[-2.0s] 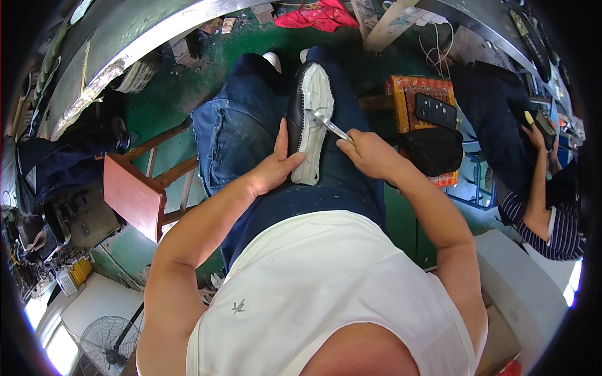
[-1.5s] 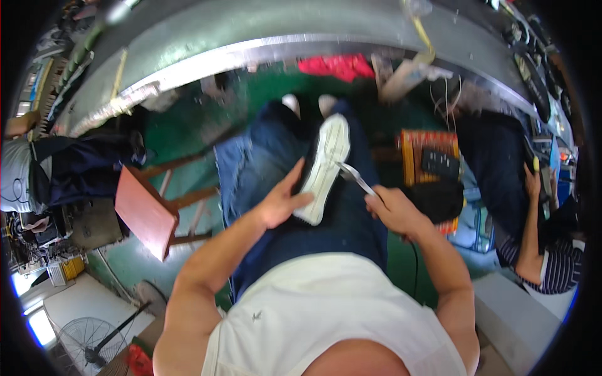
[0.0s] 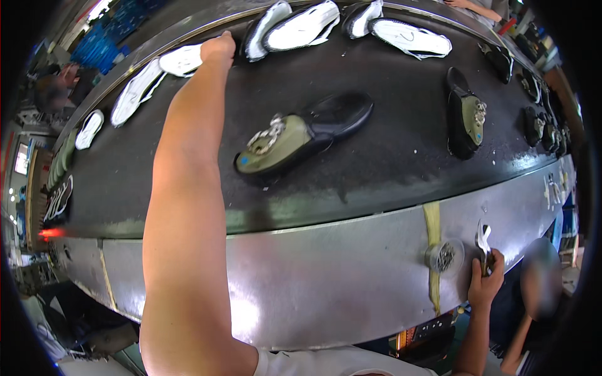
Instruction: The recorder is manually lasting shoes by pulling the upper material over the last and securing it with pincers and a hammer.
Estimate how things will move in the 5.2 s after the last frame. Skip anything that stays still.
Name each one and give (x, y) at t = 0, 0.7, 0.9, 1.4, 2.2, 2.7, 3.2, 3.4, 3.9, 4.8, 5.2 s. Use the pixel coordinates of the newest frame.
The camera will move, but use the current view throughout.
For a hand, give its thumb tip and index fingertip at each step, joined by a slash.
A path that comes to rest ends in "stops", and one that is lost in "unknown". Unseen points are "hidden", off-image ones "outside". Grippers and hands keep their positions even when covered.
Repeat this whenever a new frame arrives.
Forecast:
black shoe on a green last, white insole: (186, 59) (159, 200) (202, 304) (244, 309) (323, 372) outside outside outside outside outside outside
metal lasting pincers with hammer head: (484, 248) (470, 241) (468, 227) (476, 250) (357, 344) (346, 341) outside outside outside outside outside
left hand: (229, 33)/(228, 47) (128, 212)/(128, 219) (211, 340)/(210, 339) (220, 333)/(190, 289) (317, 372)/(313, 363) (336, 365)/(334, 340) outside/(289, 370) outside/(285, 375) outside/(285, 364) outside/(288, 365) outside/(290, 375)
right hand: (478, 263)/(490, 252) (468, 250)/(482, 239) (464, 243)/(479, 230) (461, 268)/(480, 257) (343, 365)/(348, 344) (351, 355)/(347, 344) outside outside outside outside outside

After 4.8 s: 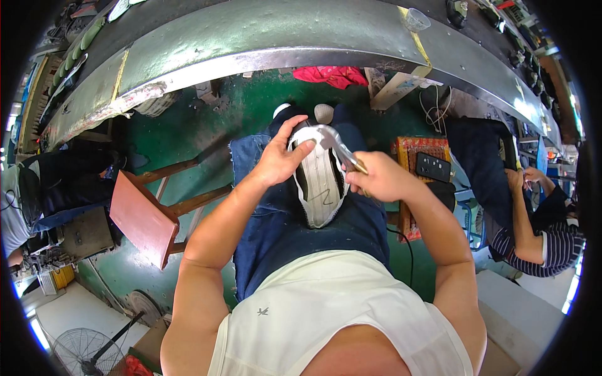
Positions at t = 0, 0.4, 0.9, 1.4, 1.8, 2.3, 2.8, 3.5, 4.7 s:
black shoe on a green last, white insole: (318, 175) (321, 172) (327, 165) (326, 171) (335, 194) (343, 192) (346, 137) (335, 175) (334, 173)
metal lasting pincers with hammer head: (344, 155) (364, 125) (332, 123) (371, 188) (367, 200) (362, 213) (358, 224) (379, 206) (353, 181)
left hand: (311, 142)/(307, 119) (315, 143)/(311, 118) (327, 170)/(325, 126) (334, 202)/(295, 127) (342, 227)/(338, 169) (334, 174)/(348, 160) (339, 160)/(324, 121) (317, 206)/(318, 163) (312, 172)/(312, 160)
right hand: (350, 178)/(350, 173) (353, 145)/(349, 143) (326, 163)/(338, 127) (368, 208)/(373, 189) (351, 176)/(327, 187) (358, 175)/(342, 184) (363, 230)/(373, 207) (381, 230)/(377, 221) (367, 199)/(365, 177)

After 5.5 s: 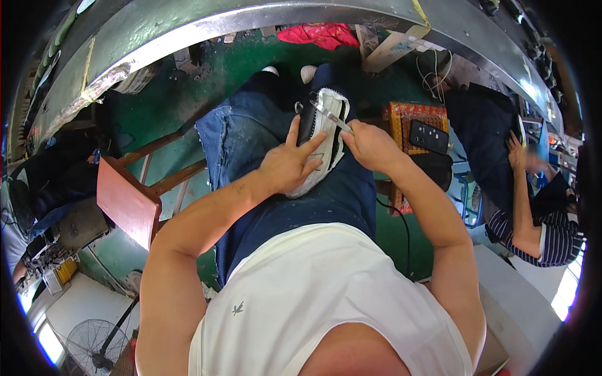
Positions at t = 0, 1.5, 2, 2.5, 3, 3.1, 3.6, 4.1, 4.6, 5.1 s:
metal lasting pincers with hammer head: (336, 120) (338, 146) (326, 144) (327, 133) (348, 142) (349, 116) (335, 105) (343, 165) (320, 164) (327, 192)
left hand: (310, 160)/(315, 131) (300, 137)/(302, 131) (303, 122)/(300, 103) (301, 127)/(292, 103) (305, 127)/(312, 110) (306, 127)/(313, 111) (304, 128)/(295, 101) (313, 131)/(313, 116) (309, 128)/(307, 114) (311, 154)/(296, 121)
right hand: (343, 135)/(354, 134) (349, 166)/(354, 165) (331, 163)/(336, 163) (326, 147)/(327, 158) (348, 151)/(342, 160) (349, 133)/(348, 143) (337, 119)/(346, 135) (352, 180)/(357, 176) (333, 177)/(335, 169) (350, 200)/(351, 194)

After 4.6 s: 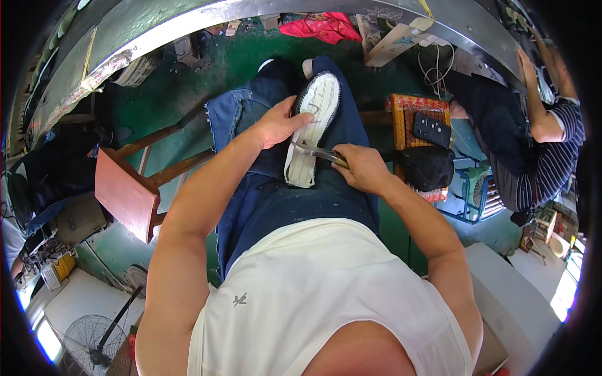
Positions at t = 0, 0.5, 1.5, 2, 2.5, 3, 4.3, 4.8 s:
black shoe on a green last, white insole: (311, 129) (318, 131) (295, 87) (297, 21) (299, 21) (326, 9) outside outside
metal lasting pincers with hammer head: (325, 154) (323, 184) (345, 153) (328, 169) stops
left hand: (314, 118)/(312, 105) (315, 144)/(300, 112) (271, 122)/(286, 96) (247, 10)/(320, 12) (254, 20)/(322, 15) (294, 13)/(339, 19) outside outside
right hand: (337, 168)/(339, 159) (354, 192)/(354, 185) (358, 177)/(364, 175) (344, 110)/(364, 59) (324, 96)/(331, 69) (341, 60)/outside outside outside

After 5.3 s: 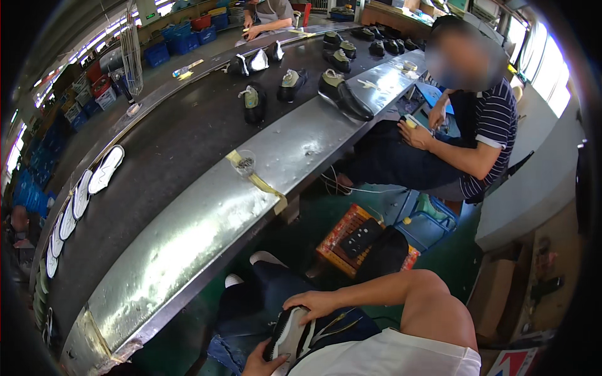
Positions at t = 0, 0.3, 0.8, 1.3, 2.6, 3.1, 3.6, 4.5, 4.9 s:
black shoe on a green last, white insole: (291, 338) (304, 350) (296, 362) (285, 367) outside outside outside (294, 345) (285, 341)
metal lasting pincers with hammer head: (335, 325) (335, 325) (335, 325) (335, 325) (287, 308) (285, 304) (277, 290) (309, 298) (321, 301)
left hand: (278, 353)/(270, 342) (279, 341)/(274, 339) (295, 325)/(287, 316) (283, 315)/(273, 302) (242, 343)/(231, 326) (243, 342)/(231, 328) (259, 333)/(240, 316) (282, 351)/(268, 325) (303, 340)/(275, 319)
right hand: (300, 323)/(283, 309) (295, 319)/(287, 314) (295, 319)/(287, 305) (315, 321)/(307, 309) (287, 349)/(283, 349) (288, 337)/(284, 329) (286, 331)/(284, 326) (304, 326)/(301, 316) (331, 327)/(316, 317)

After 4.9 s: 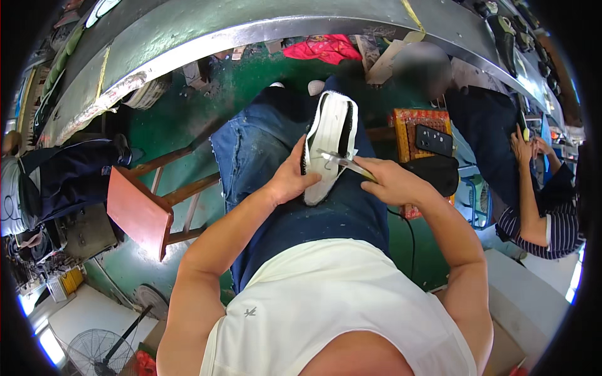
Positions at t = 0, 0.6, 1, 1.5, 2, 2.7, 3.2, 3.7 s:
black shoe on a green last, white insole: (328, 147) (317, 146) (327, 137) (303, 142) (312, 139) (307, 140) (301, 153) (321, 149)
metal lasting pincers with hammer head: (350, 164) (336, 153) (346, 134) (318, 134) (330, 112) (333, 130) (374, 160) (348, 155)
left hand: (319, 178)/(308, 136) (291, 137)/(296, 135) (310, 144)/(309, 116) (292, 147)/(289, 121) (309, 142)/(306, 120) (297, 179)/(285, 127) (321, 119)/(310, 92) (308, 137)/(299, 146)
right hand: (363, 185)/(355, 163) (349, 169)/(346, 146) (354, 149)/(355, 142) (333, 147)/(335, 140) (338, 130)/(342, 133) (338, 148)/(339, 156) (373, 162)/(367, 169) (355, 177)/(355, 175)

